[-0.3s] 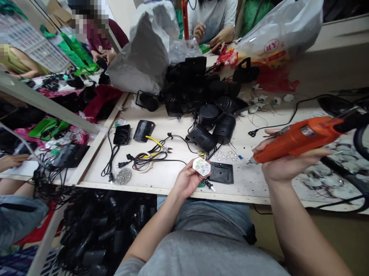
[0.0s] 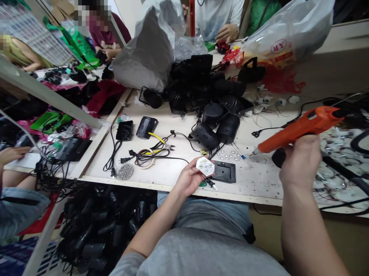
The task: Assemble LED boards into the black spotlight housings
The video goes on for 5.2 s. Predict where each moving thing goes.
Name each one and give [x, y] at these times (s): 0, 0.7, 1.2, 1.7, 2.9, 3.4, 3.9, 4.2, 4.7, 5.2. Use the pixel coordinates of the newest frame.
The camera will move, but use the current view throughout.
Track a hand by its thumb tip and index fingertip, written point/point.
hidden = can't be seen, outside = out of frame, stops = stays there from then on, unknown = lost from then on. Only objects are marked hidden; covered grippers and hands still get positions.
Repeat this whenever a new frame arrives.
orange electric screwdriver: [301, 129] [273, 143] stops
round LED board with green driver and black power cord: [205, 166] [224, 163] [243, 160] [112, 208] [40, 146] hidden hidden hidden hidden hidden
round LED board with green driver and black power cord: [123, 119] [123, 119] [123, 119] [123, 119] [123, 119] [123, 114] [67, 103] [70, 110] [195, 162] [203, 165]
left hand: [203, 168]/[205, 158] [176, 164]/[184, 158] [153, 150]/[157, 149] outside [67, 135]/[72, 133] [129, 120]/[124, 115] [54, 91]/[66, 103] [54, 105]/[64, 118] [201, 170]/[196, 156] [199, 174]/[198, 170]

